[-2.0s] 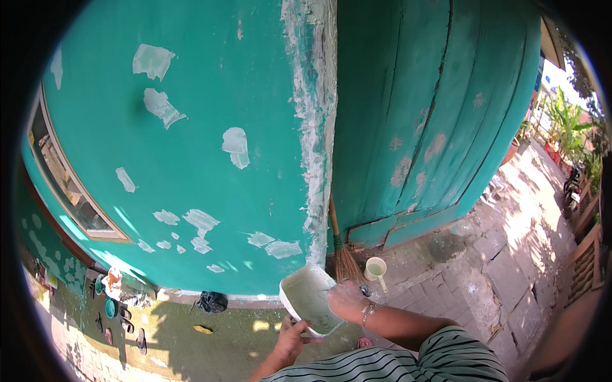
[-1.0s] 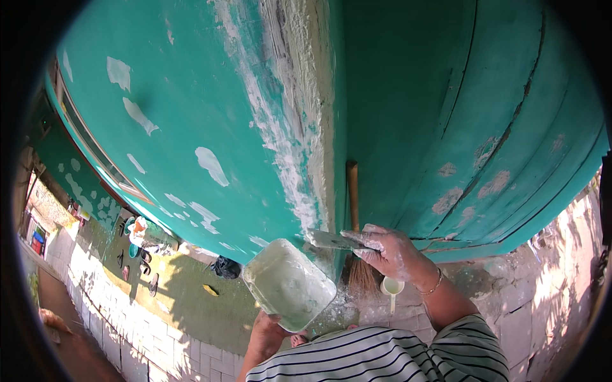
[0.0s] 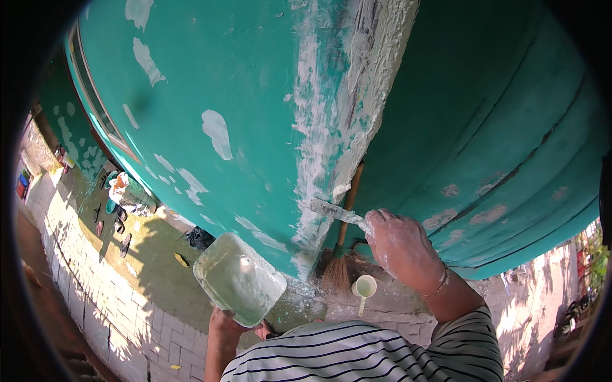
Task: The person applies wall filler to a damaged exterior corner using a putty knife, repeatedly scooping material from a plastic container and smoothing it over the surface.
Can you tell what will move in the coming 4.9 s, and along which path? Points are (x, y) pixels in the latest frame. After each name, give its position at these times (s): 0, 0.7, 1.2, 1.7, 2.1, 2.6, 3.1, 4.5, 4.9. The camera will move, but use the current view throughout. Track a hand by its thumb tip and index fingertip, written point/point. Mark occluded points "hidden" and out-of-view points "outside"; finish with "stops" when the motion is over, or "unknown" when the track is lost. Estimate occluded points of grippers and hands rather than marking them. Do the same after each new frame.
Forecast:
white plastic filler container: (239, 280) (243, 284) (228, 280) (220, 284) (223, 286) (227, 280) (229, 285) (222, 283) (229, 282)
metal putty knife: (352, 218) (369, 192) (367, 200) (433, 140) (383, 182) (467, 170) outside outside (430, 13)
left hand: (230, 308)/(236, 292) (236, 312)/(240, 294) (218, 310)/(225, 290) (207, 312)/(216, 295) (211, 316)/(220, 296) (216, 308)/(224, 290) (218, 313)/(226, 293) (214, 309)/(222, 297) (220, 309)/(228, 295)
right hand: (372, 236)/(377, 228) (390, 213)/(400, 206) (388, 220)/(392, 205) (449, 140)/(424, 162) (398, 173)/(383, 204) (451, 201)/(453, 171) (495, 52)/outside unknown

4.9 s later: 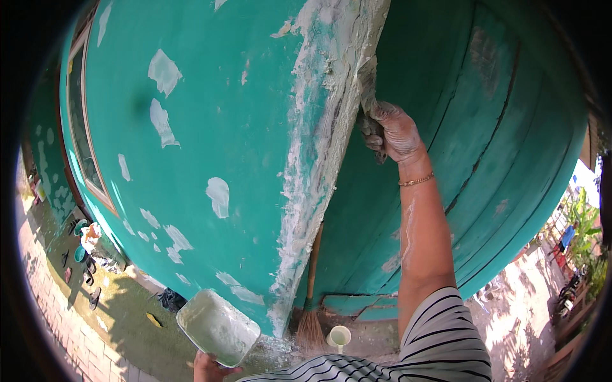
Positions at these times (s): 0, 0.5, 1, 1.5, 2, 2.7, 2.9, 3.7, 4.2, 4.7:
white plastic filler container: (218, 328) (215, 328) (214, 328) (208, 330) (205, 331) (210, 330) (210, 331) (211, 331) (215, 325) (223, 325)
metal putty knife: (369, 105) (405, 72) (369, 138) (385, 102) (394, 35) (390, 35) (389, 35) (402, 32) (412, 31) (401, 60)
left hand: (212, 352)/(217, 340) (210, 350)/(215, 340) (208, 350)/(214, 340) (198, 352)/(207, 343) (198, 354)/(204, 342) (204, 353)/(208, 342) (203, 354)/(209, 343) (207, 355)/(211, 344) (209, 349)/(216, 339) (216, 348)/(226, 340)
right hand: (373, 105)/(368, 118) (412, 101)/(413, 64) (392, 173)/(366, 142) (408, 131)/(382, 101) (405, 60)/(398, 34) outside (403, 59)/(389, 28) outside (424, 56)/(414, 35) (401, 77)/(399, 62)

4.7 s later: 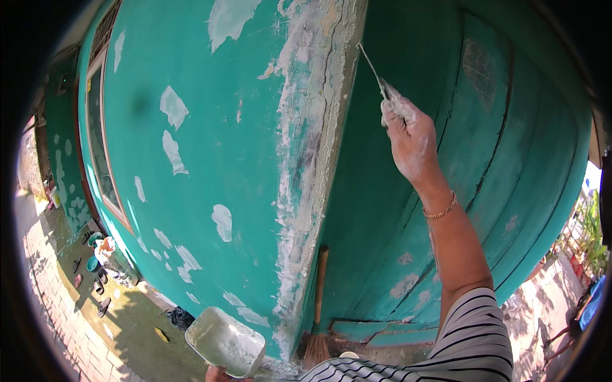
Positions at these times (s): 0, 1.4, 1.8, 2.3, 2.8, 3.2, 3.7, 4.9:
white plastic filler container: (225, 342) (240, 337) (239, 335) (246, 338) (239, 331) (240, 338) (238, 338) (237, 334)
metal putty knife: (382, 88) (368, 41) (355, 78) (406, 109) (353, 96) (381, 146) (383, 18) (392, 136)
left hand: (216, 362)/(227, 357) (230, 356)/(237, 351) (233, 360)/(236, 349) (240, 363)/(243, 352) (232, 356)/(234, 343) (232, 364)/(236, 349) (230, 362)/(235, 351) (229, 359)/(235, 347)
right hand: (382, 105)/(381, 89) (370, 79)/(369, 34) (354, 124)/(358, 77) (407, 118)/(397, 130) (354, 87)/(355, 114) (380, 144)/(377, 159) (402, 37)/(383, 11) (389, 164)/(387, 133)

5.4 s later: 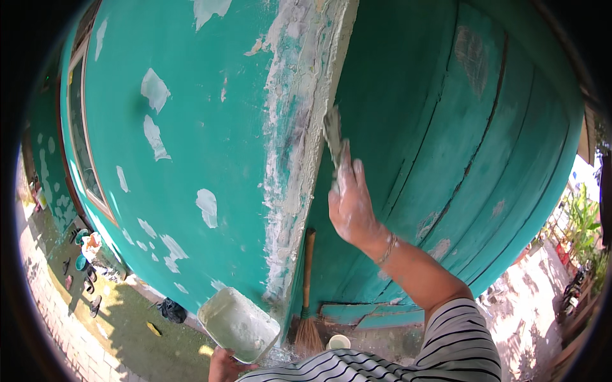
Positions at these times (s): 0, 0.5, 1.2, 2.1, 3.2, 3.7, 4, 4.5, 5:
white plastic filler container: (238, 325) (233, 322) (231, 319) (226, 319) (221, 308) (224, 307) (216, 309) (225, 303) (219, 296)
metal putty knife: (338, 153) (333, 172) (326, 201) (356, 123) (410, 8) outside outside outside outside
left hand: (230, 351)/(235, 338) (224, 349)/(230, 337) (223, 345)/(228, 333) (219, 344)/(225, 333) (211, 330)/(220, 328) (212, 331)/(222, 327) (207, 333)/(217, 329) (214, 332)/(223, 329) (210, 322)/(219, 320)
right hand: (340, 180)/(350, 138) outside (348, 202)/(347, 201) (379, 118)/(370, 100) (412, 37)/(415, 23) outside (427, 2)/outside outside outside

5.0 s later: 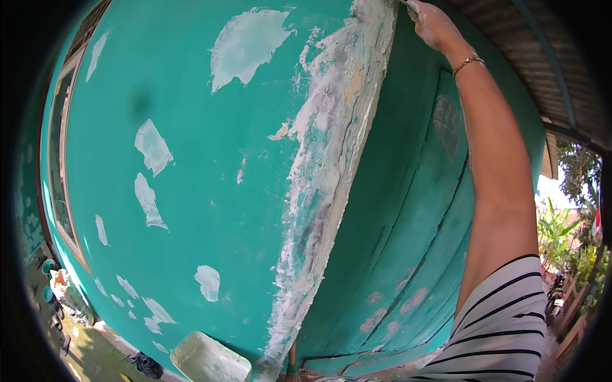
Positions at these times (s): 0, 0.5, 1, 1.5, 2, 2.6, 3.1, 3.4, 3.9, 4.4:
white plastic filler container: (210, 360) (207, 361) (210, 373) (209, 377) (208, 376) (213, 374) (211, 374) (209, 374) (214, 371) (210, 378)
metal putty knife: (409, 7) (403, 121) (373, 66) (391, 147) (411, 117) (368, 161) (377, 146) (384, 135) (395, 94) (373, 172)
left hand: outside outside/(208, 381) outside outside outside outside outside outside outside outside
right hand: (419, 20)/(412, 15) (414, 150)/(412, 139) (378, 91)/(382, 79) (373, 159)/(379, 156) (419, 110)/(400, 123) (369, 151)/(360, 164) (424, 48)/(413, 25) (397, 151)/(384, 121) (383, 132)/(394, 93) (373, 202)/(370, 182)

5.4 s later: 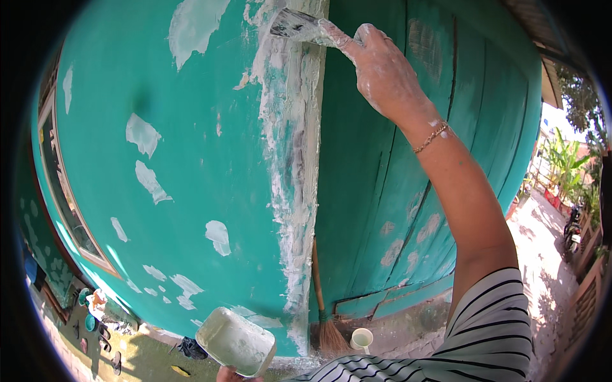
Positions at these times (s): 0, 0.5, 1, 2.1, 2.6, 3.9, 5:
white plastic filler container: (235, 342) (233, 355) (235, 357) (229, 357) (233, 361) (265, 361) (288, 365)
metal putty knife: (323, 33) (321, 226) (323, 123) (351, 134) (328, 244) (322, 264) (318, 287)
left hand: (236, 368)/(239, 357) (229, 377)/(236, 367) (227, 381)/(237, 369) (223, 380)/(231, 370) outside/(233, 373) outside/(264, 374) outside/(291, 377)
right hand: (363, 67)/(325, 34) (354, 230)/(322, 212) (352, 144)/(322, 120) (350, 157)/(358, 151) (338, 253)/(341, 243) (325, 263)/(332, 258) (327, 291)/(326, 287)

